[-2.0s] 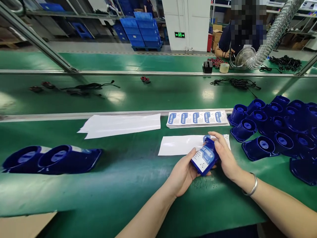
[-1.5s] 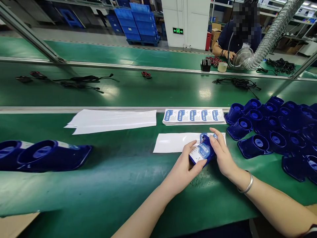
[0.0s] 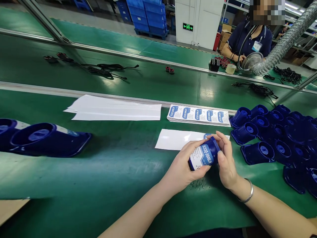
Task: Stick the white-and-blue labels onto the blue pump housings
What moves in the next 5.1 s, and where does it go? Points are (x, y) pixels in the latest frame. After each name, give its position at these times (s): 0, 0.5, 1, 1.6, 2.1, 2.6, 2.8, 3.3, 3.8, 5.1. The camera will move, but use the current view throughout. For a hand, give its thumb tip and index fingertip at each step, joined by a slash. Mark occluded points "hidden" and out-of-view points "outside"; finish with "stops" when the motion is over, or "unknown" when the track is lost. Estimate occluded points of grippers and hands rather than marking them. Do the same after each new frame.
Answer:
blue pump housing with label: (204, 155) (199, 163) (200, 160) (203, 156) (204, 158) (206, 153) (209, 154) (108, 156) (73, 150) hidden
left hand: (208, 166)/(209, 142) (200, 146)/(203, 147) (207, 157)/(206, 149) (210, 162)/(207, 147) (209, 169)/(208, 144) (209, 166)/(207, 140) (209, 172)/(205, 142) (130, 140)/(111, 133) (98, 131)/(62, 119) unknown
right hand: (219, 154)/(218, 135) (211, 169)/(211, 142) (212, 161)/(213, 137) (211, 150)/(212, 134) (214, 146)/(211, 133) (221, 141)/(215, 132) (222, 142)/(215, 135) (209, 154)/(206, 143) (212, 142)/(210, 132) (292, 114)/outside

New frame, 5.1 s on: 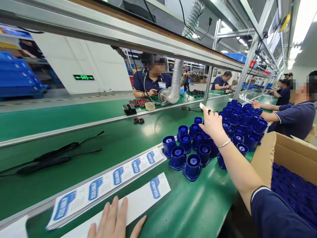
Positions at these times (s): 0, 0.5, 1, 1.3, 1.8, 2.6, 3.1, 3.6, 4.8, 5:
blue pump housing: (210, 132) (175, 131) outside outside outside outside outside stops
white-and-blue label: (203, 106) (170, 100) outside (134, 207) (136, 218) (131, 223) (131, 226) stops
right hand: (200, 125)/(204, 107) (176, 133)/(171, 110) outside (129, 204)/(138, 194) (126, 217)/(141, 205) outside/(135, 216) outside/(133, 223) stops

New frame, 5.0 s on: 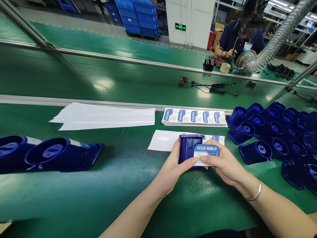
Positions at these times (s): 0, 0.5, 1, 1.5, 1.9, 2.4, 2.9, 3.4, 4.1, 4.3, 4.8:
blue pump housing: (191, 150) (190, 151) (192, 150) (192, 151) (193, 152) (191, 150) (188, 150) (174, 137) (187, 149) (188, 150) (194, 157)
white-and-blue label: (207, 155) (206, 156) (208, 157) (210, 157) (210, 156) (207, 155) (203, 154) (187, 137) (200, 155) (200, 157) (199, 162)
left hand: (198, 154)/(192, 136) (198, 153)/(191, 136) (200, 157)/(192, 136) (202, 160)/(193, 136) (201, 160)/(192, 135) (198, 157)/(191, 134) (185, 142)/(187, 130) (167, 133)/(171, 125) (192, 154)/(186, 138) (192, 157)/(183, 136) (190, 162)/(183, 138)
right hand: (200, 159)/(205, 152) (199, 159)/(204, 152) (205, 151)/(208, 153) (207, 149)/(210, 154) (207, 149)/(210, 155) (216, 150)/(217, 132) (201, 176)/(192, 155) (206, 187)/(198, 180) (209, 152)/(217, 156) (211, 149)/(220, 160) (210, 150)/(218, 162)

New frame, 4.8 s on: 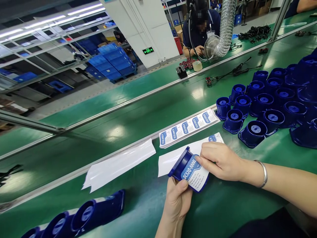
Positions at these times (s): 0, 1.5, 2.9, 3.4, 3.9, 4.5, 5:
blue pump housing: (189, 171) (200, 169) (203, 171) (203, 169) (200, 174) (201, 171) (201, 176)
white-and-blue label: (195, 173) (199, 170) (202, 174) (202, 172) (199, 180) (200, 176) (199, 178)
left hand: (186, 177)/(180, 154) (193, 161)/(203, 159) (197, 164)/(200, 157) (210, 174)/(200, 158) (194, 162)/(198, 158) (207, 169)/(202, 159) (204, 166)/(203, 160)
right hand: (197, 160)/(210, 167) (197, 149)/(198, 139) (199, 158)/(196, 141) (200, 154)/(196, 140) (201, 168)/(194, 149) (201, 160)/(194, 144) (197, 161)/(191, 149)

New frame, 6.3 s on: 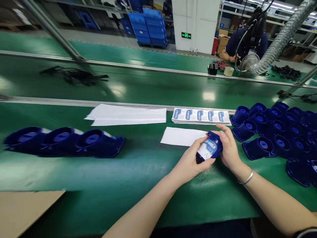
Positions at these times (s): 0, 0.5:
blue pump housing: (210, 148) (153, 143)
left hand: (215, 160)/(212, 139) (164, 140)/(150, 133)
right hand: (220, 133)/(218, 127) (209, 145)/(206, 138)

